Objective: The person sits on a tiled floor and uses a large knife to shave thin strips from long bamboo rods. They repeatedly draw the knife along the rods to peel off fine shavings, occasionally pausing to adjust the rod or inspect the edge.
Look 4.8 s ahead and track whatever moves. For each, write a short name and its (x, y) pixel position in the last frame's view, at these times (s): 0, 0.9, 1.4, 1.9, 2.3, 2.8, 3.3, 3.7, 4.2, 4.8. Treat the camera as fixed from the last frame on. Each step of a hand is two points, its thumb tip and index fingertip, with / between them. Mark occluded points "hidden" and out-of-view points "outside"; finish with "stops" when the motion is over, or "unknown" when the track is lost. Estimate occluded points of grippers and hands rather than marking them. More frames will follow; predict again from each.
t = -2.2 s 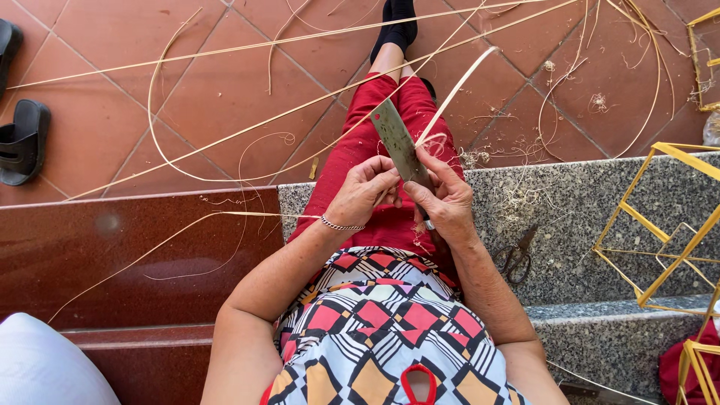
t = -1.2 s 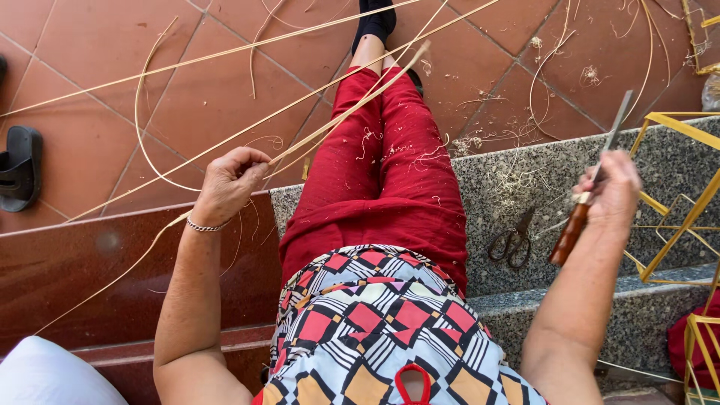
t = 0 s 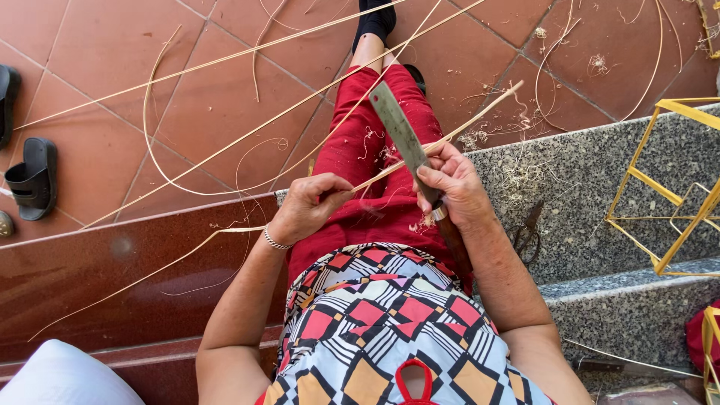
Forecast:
large knife with wooden handle: (423, 174) (526, 144) (460, 169) (423, 184) (398, 176) (479, 177) (435, 171) (381, 159) (411, 130) (387, 163)
long thin bamboo strip: (321, 202) (241, 215) (261, 192) (192, 156) (172, 116) outside (448, 63) (411, 53) (425, 45) (418, 82)
left hand: (350, 195)/(349, 190) (272, 211)/(275, 205) (310, 181)/(309, 177) (303, 171)/(311, 155) (222, 115)/(228, 106) outside (346, 124)/(347, 127) (337, 134)/(342, 132) (322, 152)/(328, 144) (310, 186)/(313, 178)
right hand: (422, 167)/(421, 156) (532, 122)/(537, 117) (471, 157)/(440, 129) (422, 148)/(403, 120) (401, 168)/(375, 152) (498, 158)/(484, 157) (436, 148)/(421, 118) (371, 141)/(350, 113) (408, 109)/(389, 78) (377, 146)/(371, 127)

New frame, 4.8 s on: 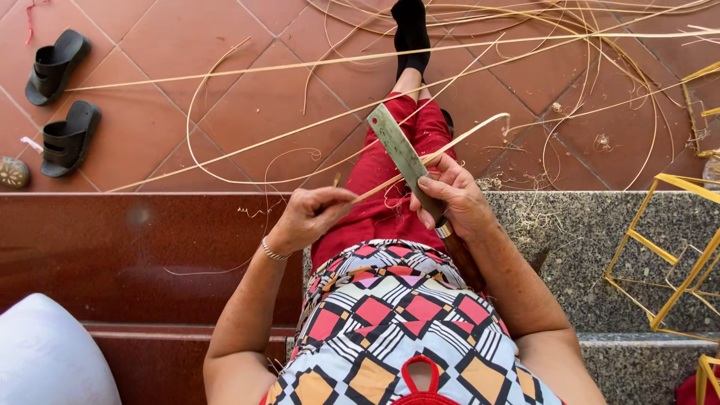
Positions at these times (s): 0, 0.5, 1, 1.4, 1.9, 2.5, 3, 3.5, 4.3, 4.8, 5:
large knife with wooden handle: (428, 197) (441, 194) (444, 193) (412, 204) (427, 202) (446, 187) (425, 197) (414, 208) (442, 193) (410, 204) (427, 199)
long thin bamboo strip: (467, 134) (476, 138) (485, 137) (468, 130) (466, 140) (465, 148) (454, 150) (443, 157) (421, 175) (421, 167) (406, 179)
left hand: (351, 206)/(355, 200) (301, 230)/(308, 225) (265, 230)/(271, 218) (379, 194)/(380, 188) (337, 217)/(338, 216) (292, 231)/(297, 231) (363, 206)/(364, 197) (377, 202)/(375, 200) (315, 219)/(316, 218) (384, 189)/(379, 187) (376, 194)/(372, 193)
right hand: (423, 180)/(418, 164) (438, 173)/(437, 162) (440, 171)/(443, 160) (407, 187)/(405, 176) (424, 181)/(423, 171) (442, 169)/(443, 164) (425, 178)/(429, 167) (410, 187)/(405, 181) (441, 175)/(443, 167) (407, 185)/(408, 175) (424, 179)/(425, 168)

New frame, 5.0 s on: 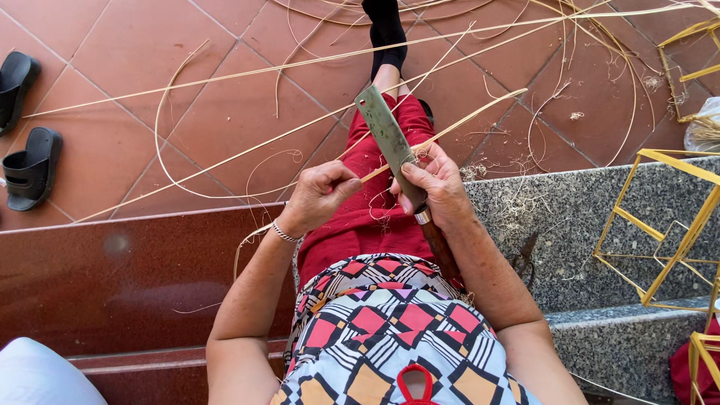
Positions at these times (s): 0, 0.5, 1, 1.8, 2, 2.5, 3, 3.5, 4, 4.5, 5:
large knife with wooden handle: (411, 186) (425, 179) (431, 175) (424, 181) (438, 173) (469, 162) (471, 162) (414, 191) (444, 179) (428, 193) (396, 198)
long thin bamboo strip: (388, 166) (381, 167) (379, 169) (378, 171) (379, 168) (380, 164) (377, 167) (371, 167) (351, 178) (339, 181) (342, 186)
left hand: (358, 185)/(354, 184) (315, 203)/(314, 202) (300, 204)/(302, 194) (340, 192)/(341, 190) (328, 194)/(329, 192) (293, 201)/(297, 198) (293, 201)/(298, 190) (380, 170)/(384, 163) (336, 181)/(346, 175) (353, 171)/(358, 166) (364, 177)/(367, 171)
right hand: (406, 165)/(407, 153) (423, 159)/(425, 147) (431, 155)/(437, 145) (424, 162)/(428, 151) (439, 154)/(442, 143) (477, 141)/(481, 130) (479, 138)/(482, 124) (414, 172)/(410, 156) (449, 156)/(451, 142) (425, 174)/(418, 143) (393, 185)/(388, 145)

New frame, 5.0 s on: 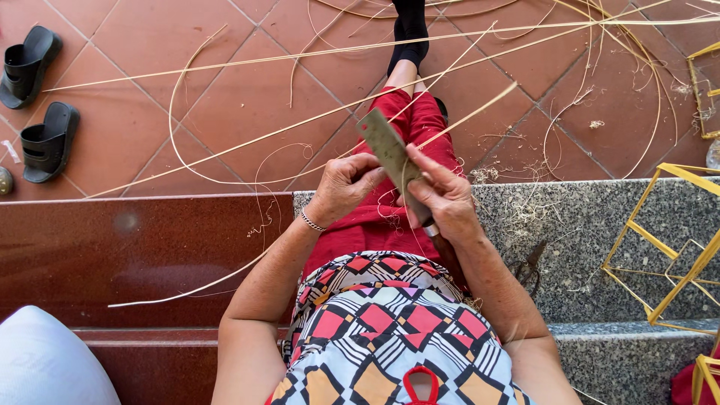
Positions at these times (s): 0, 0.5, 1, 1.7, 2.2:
large knife with wooden handle: (414, 197) (647, 196) (449, 191) (425, 191) (477, 168)
long thin bamboo strip: (360, 180) (329, 160) (348, 172) (356, 183) (343, 175)
left hand: (382, 173)/(386, 167) (340, 160)/(345, 156) (339, 179)/(345, 172) (366, 183)/(372, 179) (300, 192)/(309, 188)
right hand: (412, 183)/(411, 142) (707, 170)/outside (453, 167)/(436, 144) (423, 170)/(419, 159) (482, 143)/(483, 129)

